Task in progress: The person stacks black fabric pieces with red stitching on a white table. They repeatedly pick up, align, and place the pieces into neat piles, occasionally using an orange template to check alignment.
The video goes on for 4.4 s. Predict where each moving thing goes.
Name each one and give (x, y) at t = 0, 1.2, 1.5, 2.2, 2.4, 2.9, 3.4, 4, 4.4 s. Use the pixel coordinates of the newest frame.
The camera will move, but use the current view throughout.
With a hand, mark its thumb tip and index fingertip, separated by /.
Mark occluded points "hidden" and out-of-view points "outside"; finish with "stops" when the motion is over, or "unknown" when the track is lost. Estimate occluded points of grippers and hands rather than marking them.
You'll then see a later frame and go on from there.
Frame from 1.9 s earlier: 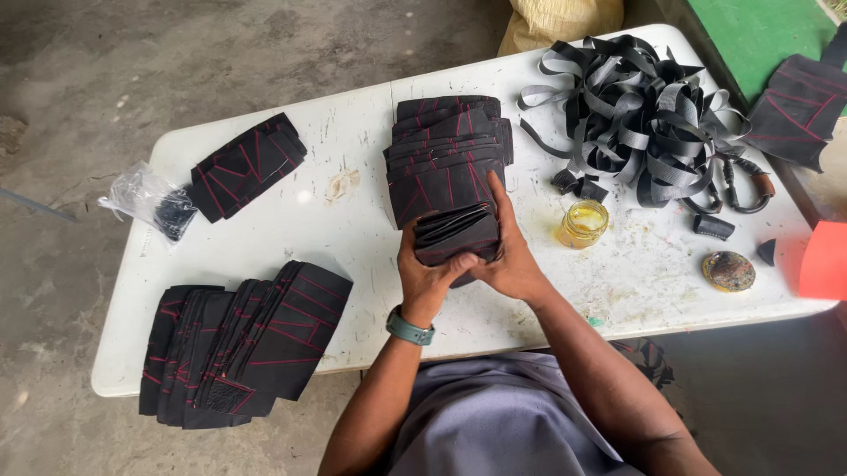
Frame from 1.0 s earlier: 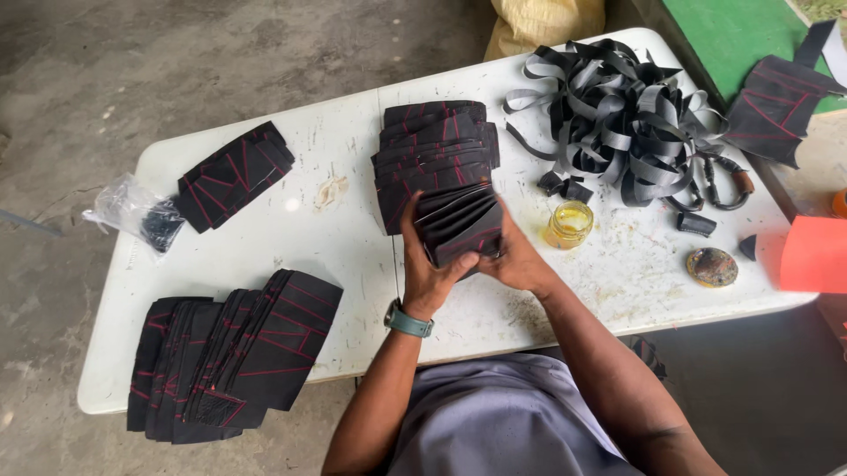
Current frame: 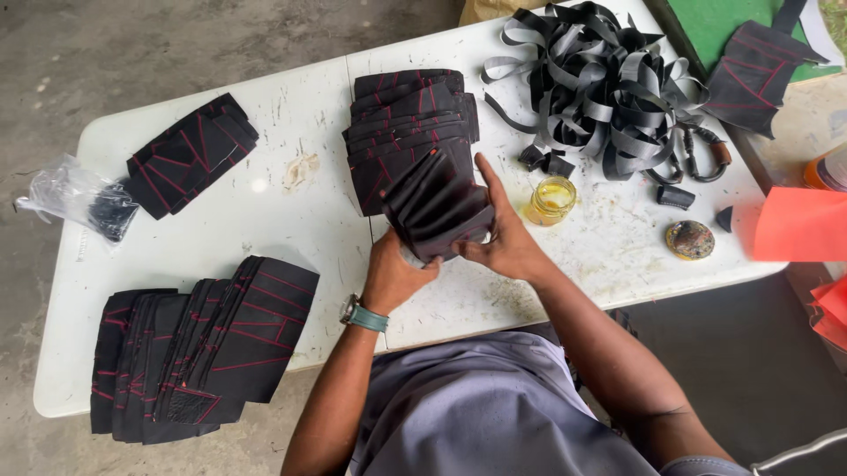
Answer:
stack of black fabric pieces with red stitching: (438, 206) (378, 190) (402, 189) (405, 184) (402, 183) (406, 186) (381, 191) (402, 189) (419, 191)
left hand: (441, 256)/(422, 217) (395, 217)/(401, 213) (409, 209)/(413, 201) (411, 204)/(419, 199) (407, 203)/(416, 196) (408, 206)/(416, 194) (385, 212)/(396, 198) (403, 208)/(415, 194) (420, 210)/(433, 202)
right hand: (456, 249)/(483, 156) (584, 236)/(565, 198) (577, 277)/(554, 224) (517, 287)/(484, 245) (512, 283)/(482, 243) (510, 269)/(495, 232) (563, 217)/(556, 199) (571, 229)/(553, 200) (517, 300)/(482, 246)

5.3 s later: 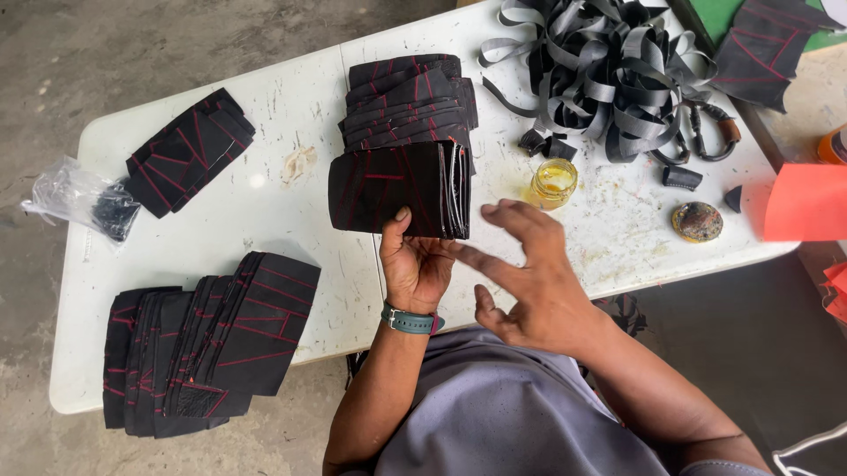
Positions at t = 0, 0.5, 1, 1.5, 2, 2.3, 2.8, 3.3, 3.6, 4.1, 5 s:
stack of black fabric pieces with red stitching: (398, 190) (393, 190) (388, 192) (393, 194) (384, 192) (387, 193) (399, 211) (403, 196) (394, 213) (391, 198) (391, 198)
stack of black fabric pieces with orange backing: (189, 152) (189, 152) (189, 152) (189, 152) (189, 152) (189, 152) (189, 152) (189, 152) (189, 152) (166, 157) (215, 168)
left hand: (403, 209)/(416, 201) (397, 210)/(409, 197) (393, 211)/(405, 197) (394, 211)/(413, 200) (386, 211)/(400, 198) (389, 212)/(402, 197) (420, 230)/(417, 225) (410, 266)/(415, 250) (244, 219)/(236, 210) (209, 194)/(170, 165) (220, 175)/(180, 146)
right hand: (481, 283)/(449, 241) (487, 282)/(469, 239) (486, 275)/(459, 245) (472, 284)/(440, 249) (485, 280)/(454, 248) (479, 289)/(447, 258) (516, 229)/(542, 155) (464, 232)/(471, 164) (409, 259)/(380, 211) (381, 236)/(360, 204) (409, 253)/(390, 217)

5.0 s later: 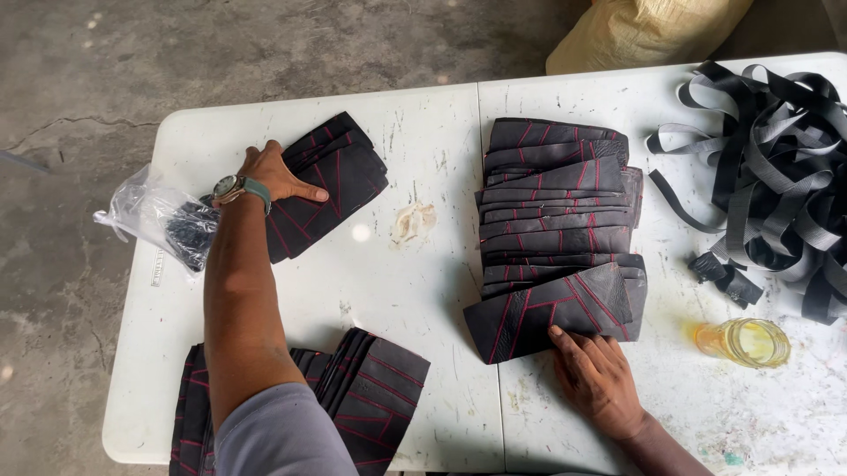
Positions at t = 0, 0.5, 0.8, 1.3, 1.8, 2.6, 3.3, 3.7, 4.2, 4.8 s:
stack of black fabric pieces with orange backing: (314, 185) (331, 186) (332, 195) (427, 297) (602, 434) (626, 427) (623, 403) (630, 411) (636, 427) (697, 443)
left hand: (324, 200)/(276, 152) (337, 199)/(284, 151) (344, 209)/(300, 157) (434, 351)/(382, 274) (491, 458)/(458, 353) (586, 446)/(547, 383) (634, 431)/(631, 375) (638, 414)/(640, 379) (656, 444)/(653, 400) (668, 433)/(679, 425)
right hand: (557, 358)/(553, 320) (554, 351)/(552, 315) (547, 343)/(544, 306) (551, 453)/(617, 312) (656, 465)/(690, 370) (664, 430)/(712, 346) (661, 416)/(702, 333) (702, 445)/(759, 347) (723, 362)/(715, 314) outside

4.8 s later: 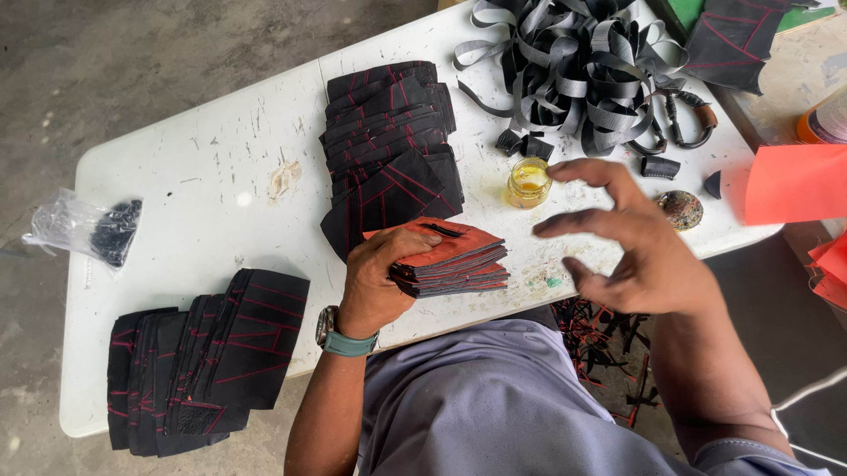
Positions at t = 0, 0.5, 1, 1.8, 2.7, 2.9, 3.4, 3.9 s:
stack of black fabric pieces with orange backing: (441, 258) (436, 257) (412, 252) (408, 247) (416, 252) (421, 261) (409, 265) (411, 264)
left hand: (439, 266)/(426, 248) (440, 266)/(423, 246) (425, 264)/(401, 245) (428, 266)/(401, 244) (431, 265)/(402, 247) (425, 268)/(405, 255) (412, 267)/(391, 256) (417, 269)/(394, 256)
right hand: (577, 267)/(548, 237) (550, 266)/(515, 239) (559, 223)/(547, 198) (563, 245)/(539, 211) (528, 282)/(480, 255) (525, 277)/(475, 239) (551, 207)/(533, 178) (552, 213)/(525, 193)

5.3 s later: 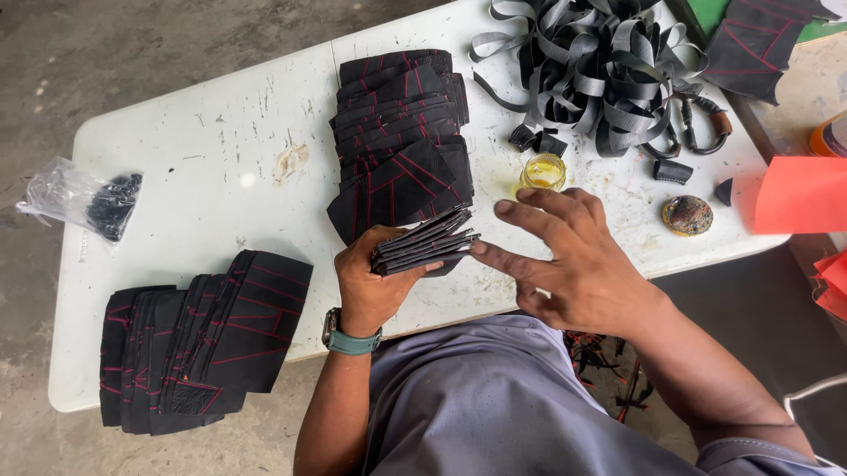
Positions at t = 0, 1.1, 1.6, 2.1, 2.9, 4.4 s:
stack of black fabric pieces with orange backing: (421, 242) (416, 251) (389, 227) (399, 223) stops
small glass jar of yellow liquid: (541, 177) (541, 177) (541, 177) (541, 177) (575, 208) (668, 201)
round stained metal jar lid: (686, 214) (686, 214) (672, 221) (543, 171) (596, 194) (681, 192)
left hand: (437, 260)/(409, 237) (427, 257)/(403, 242) (404, 245)/(406, 189) (486, 240)/(461, 157) (590, 250)/(580, 193) (315, 280)/(268, 264)
right hand: (533, 276)/(488, 250) (521, 284)/(485, 254) (654, 236)/(683, 201) (537, 197)/(536, 154) (614, 234)/(599, 181) (591, 256)/(651, 212)

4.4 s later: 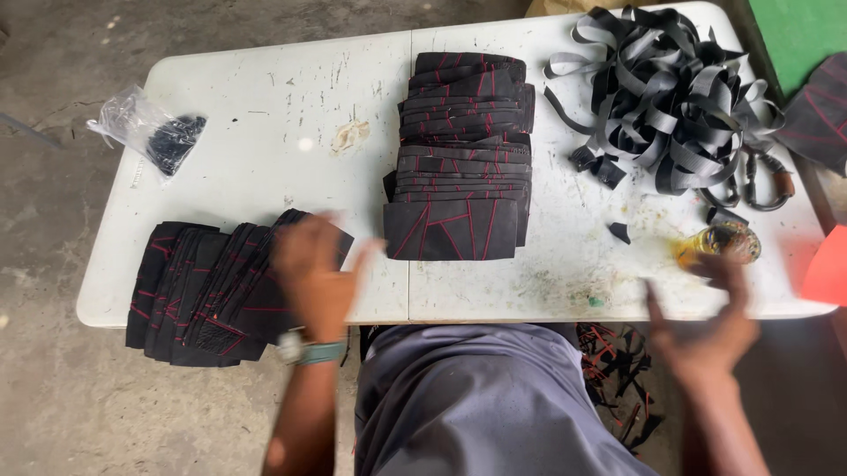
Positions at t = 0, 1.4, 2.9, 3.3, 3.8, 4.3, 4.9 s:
stack of black fabric pieces with orange backing: (455, 214) (455, 214) (455, 214) (455, 214) (467, 223) (411, 248) (398, 250)
thick pile of black fabric pieces with red stitching: (232, 291) (286, 298) (618, 176) stops
fanned row of black fabric pieces with red stitching: (466, 103) (466, 103) (466, 103) (466, 103) (464, 111) (416, 126) (411, 123)
left hand: (376, 249)/(337, 224) (259, 329)/(248, 296) (582, 161)/(593, 138) (518, 123)/(513, 93) (539, 130)/(538, 107) (478, 111)/(470, 82) (565, 288)/(580, 237)
right hand: (646, 281)/(718, 248) (340, 355)/(321, 270) (615, 235)/(705, 184) (714, 240)/outside (486, 276)/(511, 205) (488, 217)/(497, 174) (595, 132)/(581, 130)

